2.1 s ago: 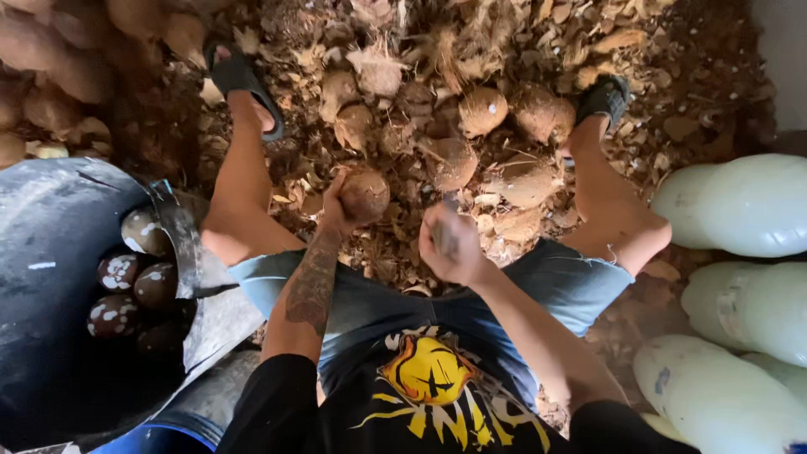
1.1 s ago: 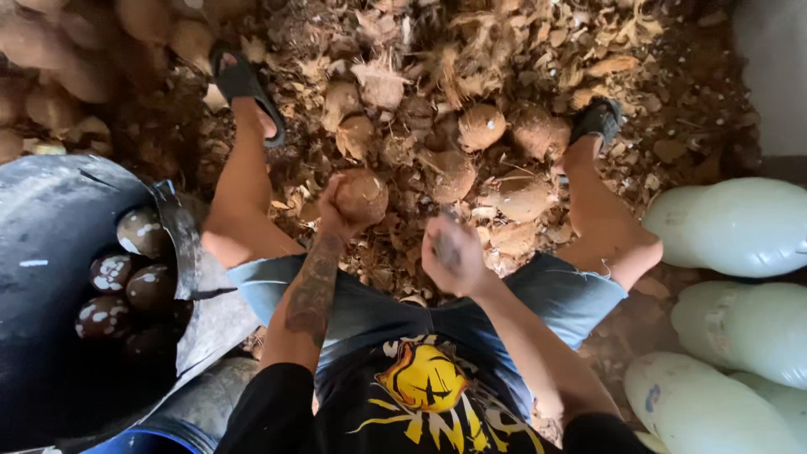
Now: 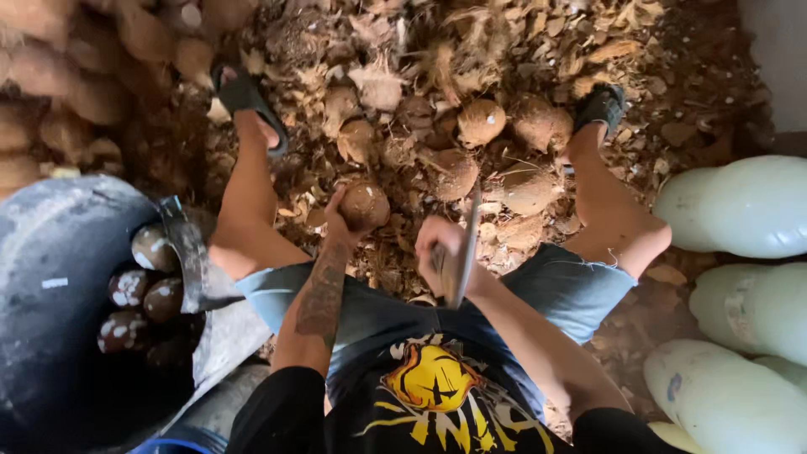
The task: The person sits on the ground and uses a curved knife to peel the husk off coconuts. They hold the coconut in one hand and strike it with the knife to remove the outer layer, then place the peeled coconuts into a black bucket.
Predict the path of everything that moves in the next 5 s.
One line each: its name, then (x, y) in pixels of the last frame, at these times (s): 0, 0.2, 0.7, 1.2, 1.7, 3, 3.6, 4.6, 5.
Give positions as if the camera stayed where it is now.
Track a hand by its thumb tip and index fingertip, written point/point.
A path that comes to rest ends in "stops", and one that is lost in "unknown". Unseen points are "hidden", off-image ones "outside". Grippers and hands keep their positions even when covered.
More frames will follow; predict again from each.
curved knife: (464, 250) (400, 228) (404, 225) (397, 225) (397, 232) (388, 237) (414, 231) (387, 223) (448, 257)
left hand: (342, 183)/(356, 187) (337, 183)/(348, 184) (331, 184)/(348, 180) (345, 183)/(367, 183) (339, 185)/(360, 180) (323, 185)/(338, 199) (335, 188)/(359, 189) (338, 188)/(352, 187) (341, 180)/(355, 191)
right hand: (415, 256)/(418, 258) (414, 276)/(413, 273) (413, 277)/(412, 276) (410, 268)/(407, 258) (410, 264)/(418, 263) (406, 293)/(412, 264) (417, 278)/(421, 283) (404, 271)/(409, 271) (415, 264)/(419, 259)

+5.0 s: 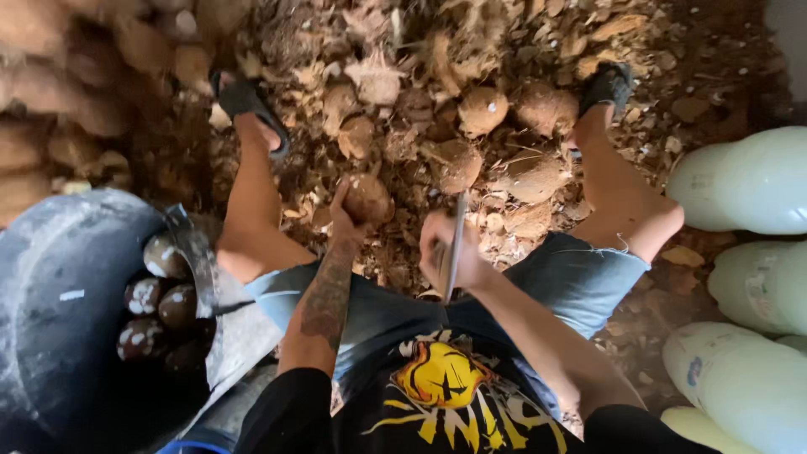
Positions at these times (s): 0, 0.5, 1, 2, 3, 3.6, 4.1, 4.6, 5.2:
curved knife: (454, 247) (466, 258) (453, 217) (434, 220) (408, 212) (448, 242) (448, 270) (443, 207) (469, 268)
left hand: (343, 173)/(358, 183) (348, 180)/(360, 193) (353, 177)/(365, 182) (354, 182)/(368, 188) (345, 181)/(364, 184) (339, 182)/(360, 186) (359, 185)/(372, 187) (338, 175)/(359, 177) (343, 171)/(359, 177)
right hand: (420, 255)/(424, 250) (428, 251)/(420, 247) (425, 237)/(430, 239) (418, 259)/(423, 266) (420, 252)/(426, 251) (435, 250)/(446, 252) (418, 259)/(415, 258) (428, 261)/(433, 261) (429, 252)/(440, 256)

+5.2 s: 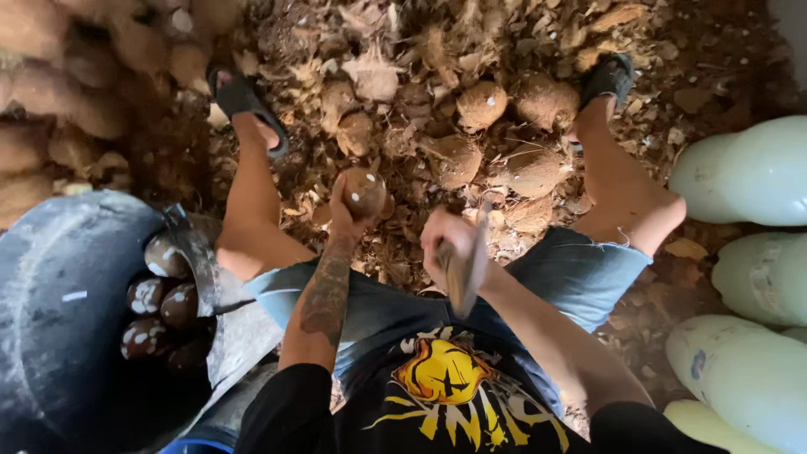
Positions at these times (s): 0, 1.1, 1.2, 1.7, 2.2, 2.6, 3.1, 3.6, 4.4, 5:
curved knife: (467, 265) (449, 277) (404, 226) (398, 216) (397, 228) (456, 251) (441, 226) (447, 213) (409, 209) (418, 218)
left hand: (341, 170)/(357, 176) (346, 180)/(363, 184) (344, 179)/(364, 185) (340, 179)/(361, 176) (341, 174)/(359, 177) (355, 179)/(368, 182) (347, 176)/(361, 181) (349, 172)/(363, 179) (337, 177)/(355, 175) (346, 172)/(363, 168)
right hand: (427, 249)/(438, 253) (416, 245)/(424, 257) (418, 250)/(427, 261) (412, 252)/(421, 258) (416, 257)/(418, 254) (423, 240)/(418, 231) (419, 245)/(420, 242) (429, 243)/(434, 250) (426, 261)/(423, 256) (424, 259)/(420, 253)

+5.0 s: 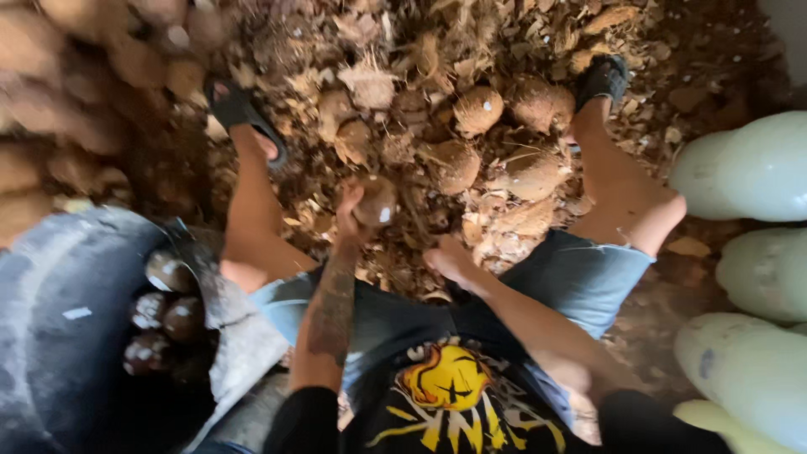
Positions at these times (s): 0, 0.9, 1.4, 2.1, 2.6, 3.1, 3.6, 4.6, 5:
brown coconut with white spots: (372, 202) (366, 201) (367, 200) (363, 199) (363, 198) (368, 209) (364, 202) (352, 191) (358, 205)
curved knife: (417, 221) (427, 242) (452, 278) (427, 224) (417, 217) (477, 242) (396, 219) (408, 206) (420, 212)
left hand: (344, 176)/(362, 171) (346, 185)/(354, 186) (344, 179)/(359, 182) (326, 182)/(349, 181) (336, 179)/(356, 179) (344, 184)/(362, 186) (345, 185)/(362, 179) (325, 182)/(348, 173) (330, 185)/(358, 178)
right hand: (424, 262)/(420, 256) (416, 269)/(406, 255) (415, 247)/(412, 230) (423, 257)/(428, 253) (420, 259)/(421, 251) (463, 263)/(464, 255) (418, 271)/(416, 249) (423, 265)/(419, 261) (425, 263)/(421, 256)

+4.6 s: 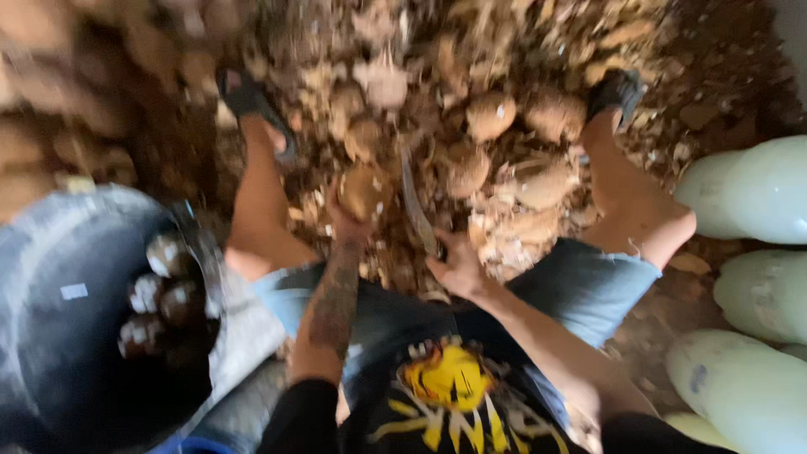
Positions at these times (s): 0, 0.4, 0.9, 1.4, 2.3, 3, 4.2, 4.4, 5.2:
brown coconut with white spots: (363, 193) (368, 207) (374, 205) (372, 196) (378, 206) (374, 197) (385, 209) (379, 208) (388, 209)
curved knife: (419, 212) (429, 220) (426, 218) (426, 221) (403, 252) (415, 219) (410, 261) (418, 215) (417, 233)
left hand: (338, 181)/(360, 174) (343, 185)/(370, 180) (348, 182)/(367, 185) (348, 186)/(366, 186) (356, 184)/(375, 188) (349, 184)/(372, 188) (365, 187)/(384, 191) (356, 185)/(380, 186) (372, 184)/(389, 195)
right hand: (429, 272)/(425, 268) (430, 271)/(427, 263) (435, 274)/(437, 253) (431, 268)/(433, 267) (432, 281)/(426, 264) (430, 259)/(430, 260) (440, 275)/(429, 255) (439, 260)/(438, 253) (442, 266)/(440, 263)

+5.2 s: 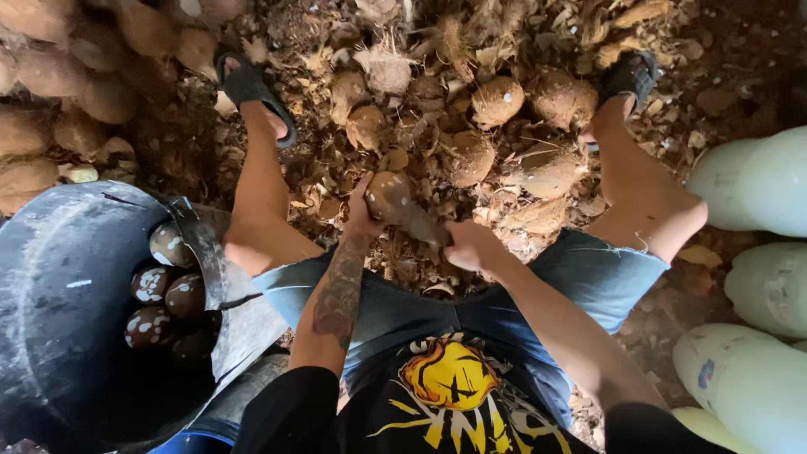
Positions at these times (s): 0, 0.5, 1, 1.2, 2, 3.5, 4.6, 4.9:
brown coconut with white spots: (390, 197) (393, 200) (278, 183) (218, 206) (326, 161) (181, 294) hidden hidden
curved knife: (419, 222) (435, 206) (456, 173) (474, 133) (450, 145) hidden (501, 142) (500, 142)
left hand: (373, 172)/(390, 183) (369, 172)/(401, 181) (240, 178)/(267, 162) (175, 199)/(202, 183) (295, 146)/(319, 138) (143, 295)/(163, 289) (383, 111)/(353, 120) (313, 99)/(295, 96)
right hand: (445, 255)/(444, 251) (454, 259)/(456, 244) (459, 215)/(474, 207) (476, 174)/(498, 154) (350, 156)/(341, 115) (241, 291)/(230, 287) (509, 176)/(518, 159) (501, 193)/(511, 178)

